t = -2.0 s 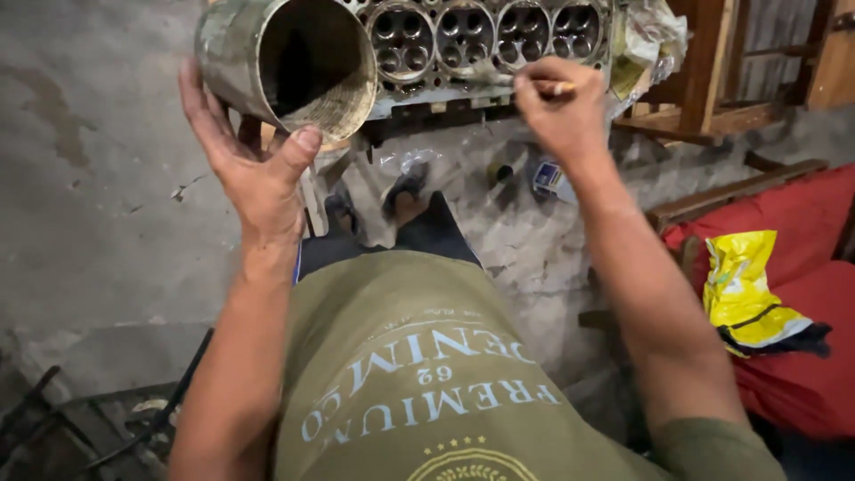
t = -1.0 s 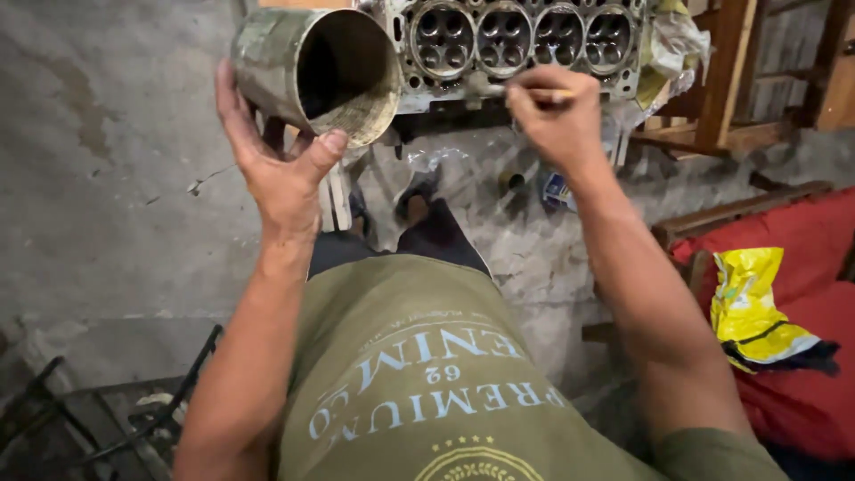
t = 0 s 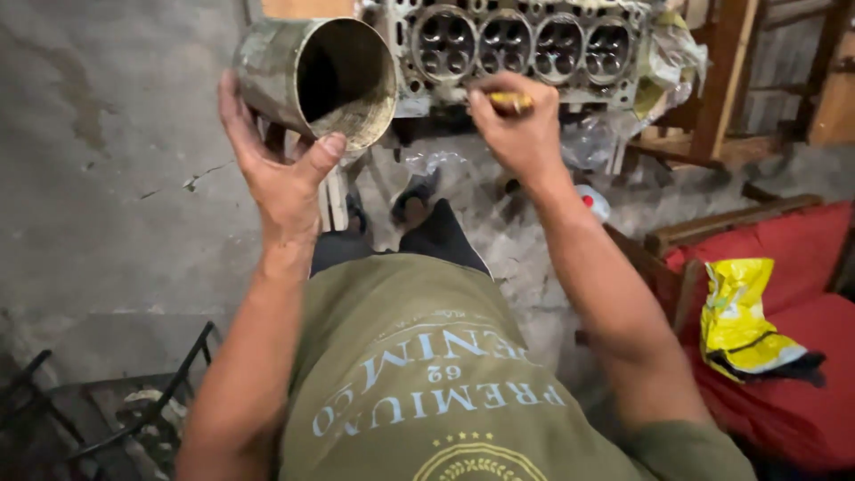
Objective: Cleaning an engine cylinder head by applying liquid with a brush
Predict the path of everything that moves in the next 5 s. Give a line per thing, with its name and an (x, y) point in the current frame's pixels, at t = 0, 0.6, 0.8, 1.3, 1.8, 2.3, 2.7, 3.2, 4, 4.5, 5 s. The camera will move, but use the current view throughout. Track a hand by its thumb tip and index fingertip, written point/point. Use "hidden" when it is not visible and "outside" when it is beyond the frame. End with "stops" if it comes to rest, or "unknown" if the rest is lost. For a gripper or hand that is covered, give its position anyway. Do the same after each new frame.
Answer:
ribbed metal tin can: (317, 80) (298, 90) (294, 90) (286, 84) (282, 76) (303, 77) (381, 69) (426, 52) (337, 76) (326, 84) (277, 93)
yellow-handled paintbrush: (494, 100) (488, 83) (465, 77) (494, 99) (476, 97) (503, 17) (457, 53) (549, 43) (510, 26) (473, 12) (501, 34)
left hand: (340, 138)/(228, 77) (327, 141)/(209, 87) (320, 142)/(203, 89) (315, 137)/(198, 82) (316, 123)/(186, 65) (343, 128)/(209, 81) (429, 120)/(302, 73) (468, 110)/(347, 66) (378, 116)/(265, 108) (366, 125)/(252, 116) (320, 136)/(197, 126)
right hand: (484, 103)/(481, 96) (479, 83)/(475, 80) (457, 84)/(452, 79) (473, 101)/(465, 95) (456, 90)/(449, 88) (491, 23)/(486, 13) (442, 68)/(434, 55) (532, 51)/(519, 39) (507, 36)/(498, 30) (469, 23)/(480, 33) (478, 37)/(491, 46)

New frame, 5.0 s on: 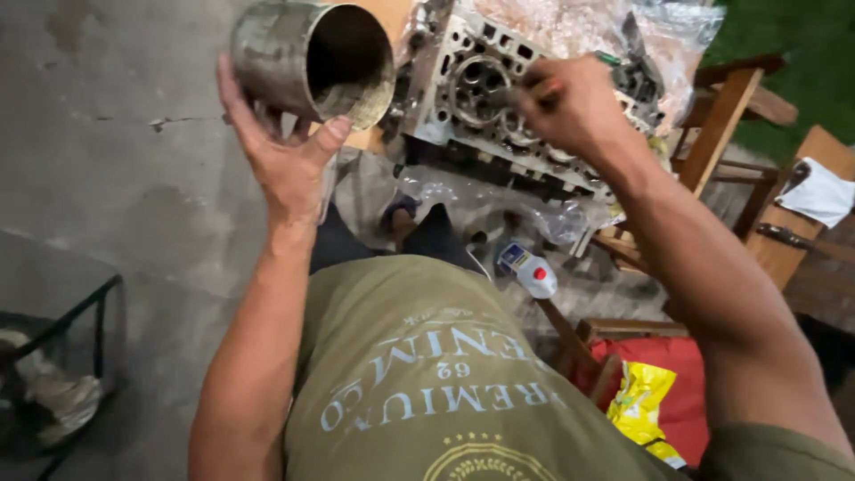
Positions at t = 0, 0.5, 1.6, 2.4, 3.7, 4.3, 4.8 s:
ribbed metal tin can: (314, 63) (298, 57) (295, 77) (321, 92) (333, 93) (359, 82) (372, 89)
yellow-handled paintbrush: (532, 92) (532, 98) (519, 91) (507, 77) (505, 96) (528, 116) (522, 95)
left hand: (339, 119)/(219, 63) (318, 118)/(198, 51) (324, 134)/(208, 74) (338, 147)/(225, 89) (359, 142)/(246, 83) (377, 140)/(266, 70) (390, 141)/(285, 71)
right hand: (511, 87)/(520, 99) (515, 91)/(513, 95) (511, 92)/(505, 91) (482, 81)/(478, 85) (500, 89)/(499, 91) (522, 108)/(518, 111) (512, 93)/(510, 91)

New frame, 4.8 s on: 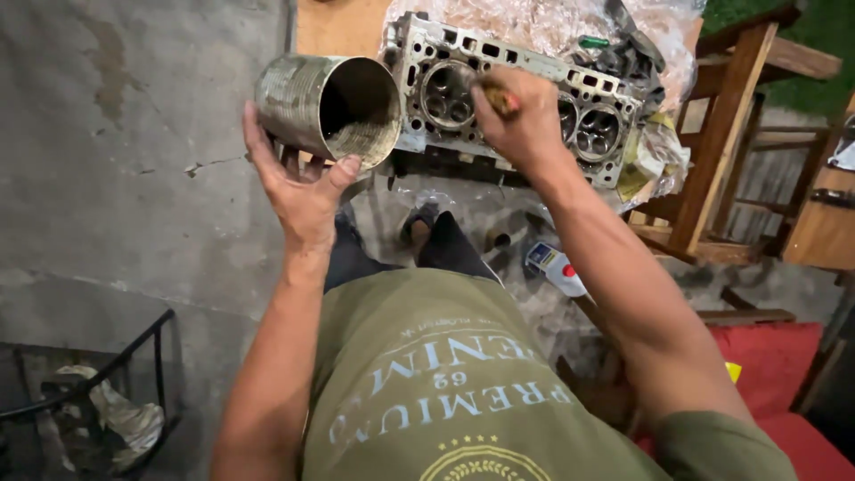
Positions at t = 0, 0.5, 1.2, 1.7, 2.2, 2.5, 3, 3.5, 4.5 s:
ribbed metal tin can: (330, 110) (342, 97) (463, 86) (403, 65) (397, 77) (389, 73) (383, 67) (379, 69) (400, 78)
yellow-handled paintbrush: (489, 94) (558, 111) (564, 119) (547, 128) (532, 127) (531, 122) (552, 120) (568, 121) (554, 116)
left hand: (354, 156)/(248, 106) (372, 147)/(258, 96) (475, 147)/(388, 65) (433, 115)/(331, 58) (423, 124)/(325, 71) (416, 122)/(318, 65) (407, 118)/(311, 49) (398, 123)/(304, 52) (416, 130)/(323, 65)
right hand: (478, 93)/(477, 91) (542, 106)/(540, 104) (544, 117)/(540, 108) (542, 127)/(541, 118) (530, 123)/(528, 117) (524, 120)/(522, 116) (536, 117)/(532, 118) (556, 119)/(552, 119) (545, 110)/(539, 109)

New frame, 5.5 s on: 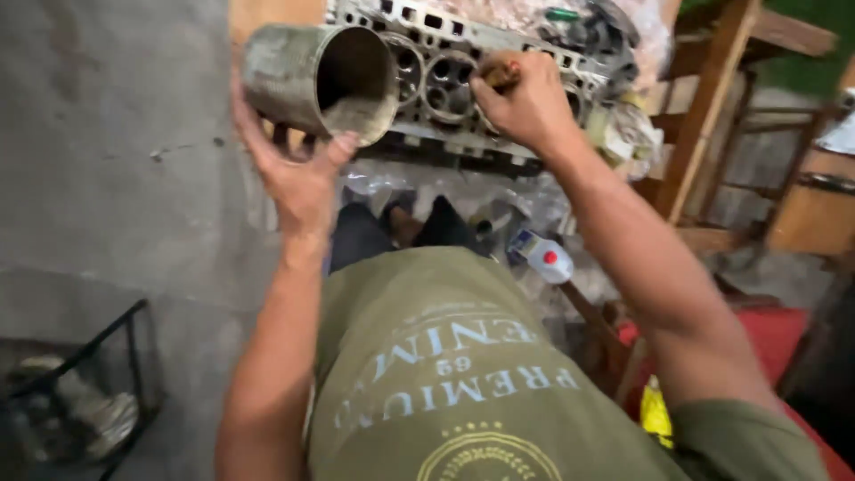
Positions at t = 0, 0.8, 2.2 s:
ribbed metal tin can: (321, 83) (300, 94) (519, 108)
yellow-handled paintbrush: (494, 77) (503, 106) (574, 122)
left hand: (357, 141)/(242, 90) (330, 148)/(225, 83) (539, 161)/(452, 97)
right hand: (482, 86)/(479, 97) (489, 106)/(485, 111) (553, 122)/(552, 108)

